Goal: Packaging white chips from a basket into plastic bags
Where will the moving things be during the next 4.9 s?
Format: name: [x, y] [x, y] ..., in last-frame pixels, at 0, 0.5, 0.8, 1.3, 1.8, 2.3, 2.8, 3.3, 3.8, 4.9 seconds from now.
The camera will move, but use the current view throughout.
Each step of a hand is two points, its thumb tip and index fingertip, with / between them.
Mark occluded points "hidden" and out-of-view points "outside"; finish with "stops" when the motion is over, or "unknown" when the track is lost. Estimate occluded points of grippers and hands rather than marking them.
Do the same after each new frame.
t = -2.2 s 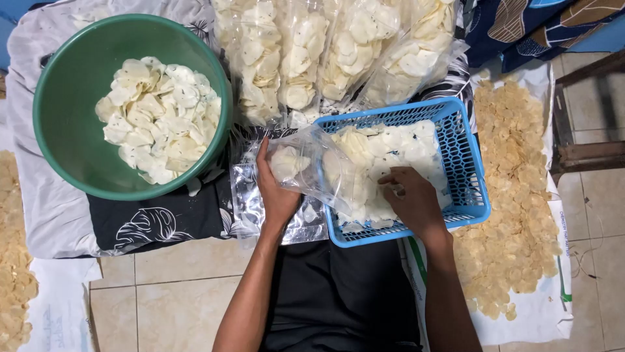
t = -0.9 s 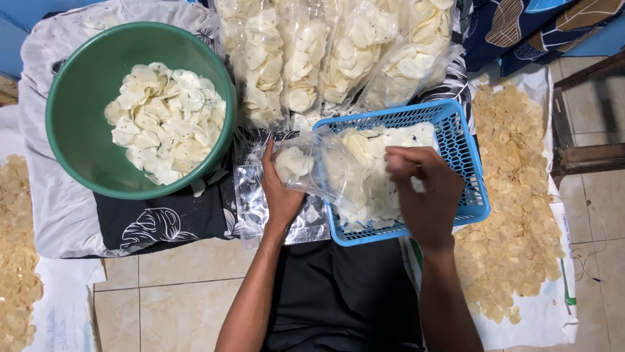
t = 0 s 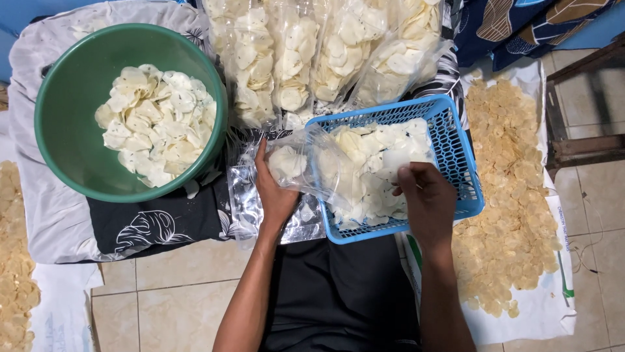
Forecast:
round white chip: [394, 161] [337, 164] hidden hidden hidden hidden hidden hidden hidden hidden
right hand: [403, 169]/[397, 171] [356, 171]/[354, 168] [383, 157]/[375, 161] [359, 181]/[352, 155] [422, 156]/[426, 158] [407, 158]/[410, 154] [436, 152]/[436, 150] [409, 158]/[407, 157] [425, 158]/[428, 143] [377, 179]/[381, 167]

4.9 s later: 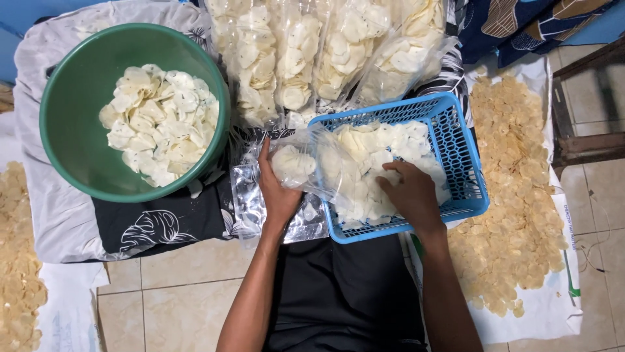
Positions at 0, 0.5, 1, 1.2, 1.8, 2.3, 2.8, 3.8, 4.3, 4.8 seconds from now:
clear plastic bag partly filled with chips: [307, 167] [306, 168] [306, 167] [306, 167] [303, 163] [287, 159] [303, 170] stops
round white speckled chip: hidden [398, 177] [407, 155] [409, 154] hidden hidden hidden hidden hidden hidden
round white chip: hidden hidden hidden hidden hidden hidden hidden hidden [401, 152] [339, 166]
right hand: [379, 177]/[384, 165] [385, 185]/[393, 165] [396, 164]/[405, 140] [402, 160]/[415, 132] [394, 154]/[400, 131] [406, 158]/[412, 147] [399, 154]/[405, 134] [387, 157]/[387, 156] [406, 153]/[404, 147] [365, 175]/[356, 163]

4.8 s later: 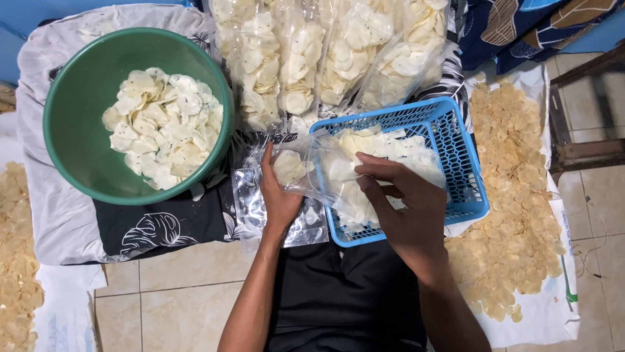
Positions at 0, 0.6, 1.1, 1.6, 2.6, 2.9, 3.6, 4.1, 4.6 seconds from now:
clear plastic bag partly filled with chips: [304, 170] [295, 160] [294, 169] [299, 171] stops
round white chip: [341, 168] [292, 159] hidden hidden hidden hidden hidden hidden hidden
right hand: [366, 178]/[357, 166] [385, 165]/[384, 159] [339, 219]/[353, 150] [353, 165]/[338, 131] [417, 156]/[415, 149] [405, 172]/[409, 160] [408, 173]/[409, 169] [429, 150]/[424, 146] [361, 171]/[364, 161]

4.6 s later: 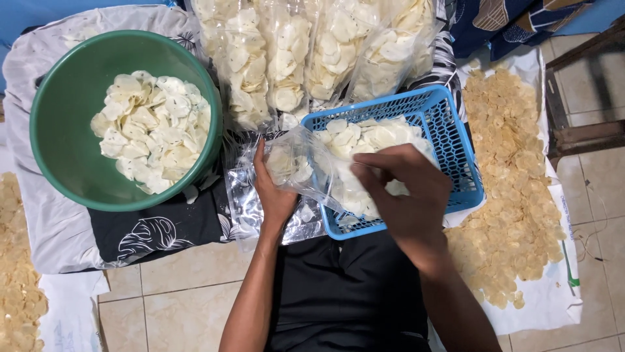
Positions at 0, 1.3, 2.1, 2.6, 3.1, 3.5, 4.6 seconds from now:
clear plastic bag partly filled with chips: [296, 167] [298, 170] [298, 169] [295, 168] [272, 175] [296, 175] [296, 173]
round white chip: hidden [411, 163] [325, 168] hidden hidden hidden hidden
left hand: [308, 172]/[263, 139] [311, 177]/[264, 140] [314, 176]/[267, 141] [311, 175]/[267, 141] [299, 172]/[255, 153] [313, 178]/[269, 137] [312, 177]/[268, 137]
right hand: [354, 164]/[356, 153] [401, 158]/[405, 153] [333, 165]/[331, 152] [315, 163]/[315, 144] [382, 165]/[388, 152] [391, 155]/[393, 142] [368, 164]/[367, 148]

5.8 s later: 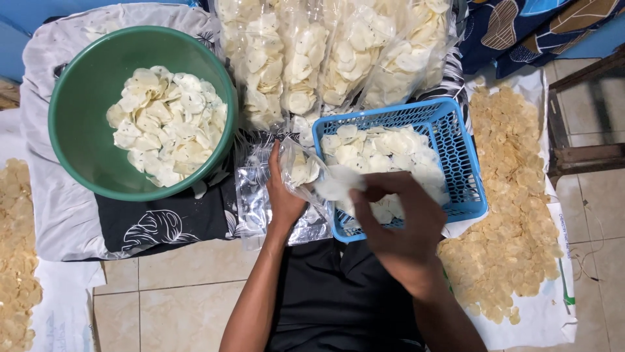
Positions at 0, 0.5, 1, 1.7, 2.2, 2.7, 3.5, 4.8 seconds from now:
clear plastic bag partly filled with chips: [304, 173] [302, 162] [288, 162] [305, 172] [304, 172] [306, 172] [307, 172] [307, 178]
round white chip: [338, 182] [301, 162] hidden hidden hidden hidden hidden hidden
round white chip: hidden hidden hidden hidden hidden [413, 163] [391, 179] hidden
left hand: [319, 179]/[280, 138] [317, 177]/[280, 139] [306, 178]/[291, 157] [316, 180]/[280, 141] [313, 178]/[277, 139] [314, 178]/[278, 139] [317, 180]/[280, 140] [319, 176]/[278, 140]
right hand: [355, 191]/[362, 176] [355, 180]/[350, 167] [383, 201]/[397, 169] [405, 164]/[400, 147] [399, 182]/[406, 166] [405, 161]/[408, 161] [397, 180]/[406, 170] [404, 177]/[401, 171]

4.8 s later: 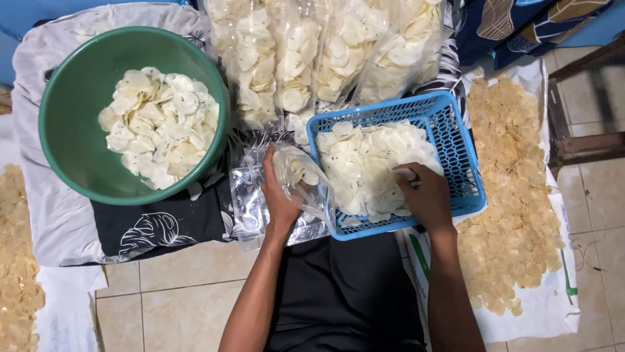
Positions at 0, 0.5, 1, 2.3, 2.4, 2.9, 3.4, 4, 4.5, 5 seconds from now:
clear plastic bag partly filled with chips: [301, 177] [301, 177] [303, 179] [286, 160] [298, 166] [299, 172] [299, 173] [299, 173] [299, 169] [285, 162]
round white chip: hidden hidden hidden hidden hidden hidden [380, 164] [394, 156] [302, 170] hidden
left hand: [313, 175]/[270, 140] [310, 176]/[274, 144] [310, 176]/[274, 144] [300, 177]/[285, 160] [308, 176]/[272, 144] [309, 176]/[274, 143] [311, 177]/[275, 146] [308, 176]/[272, 144] [310, 178]/[274, 146] [309, 169]/[293, 161]
right hand: [399, 173]/[396, 167] [397, 166]/[398, 163] [395, 177]/[400, 172] [399, 165]/[405, 155] [386, 182]/[396, 161] [382, 170]/[389, 167] [376, 168]/[374, 157] [408, 155]/[403, 151] [332, 184]/[332, 161] [401, 175]/[411, 159]

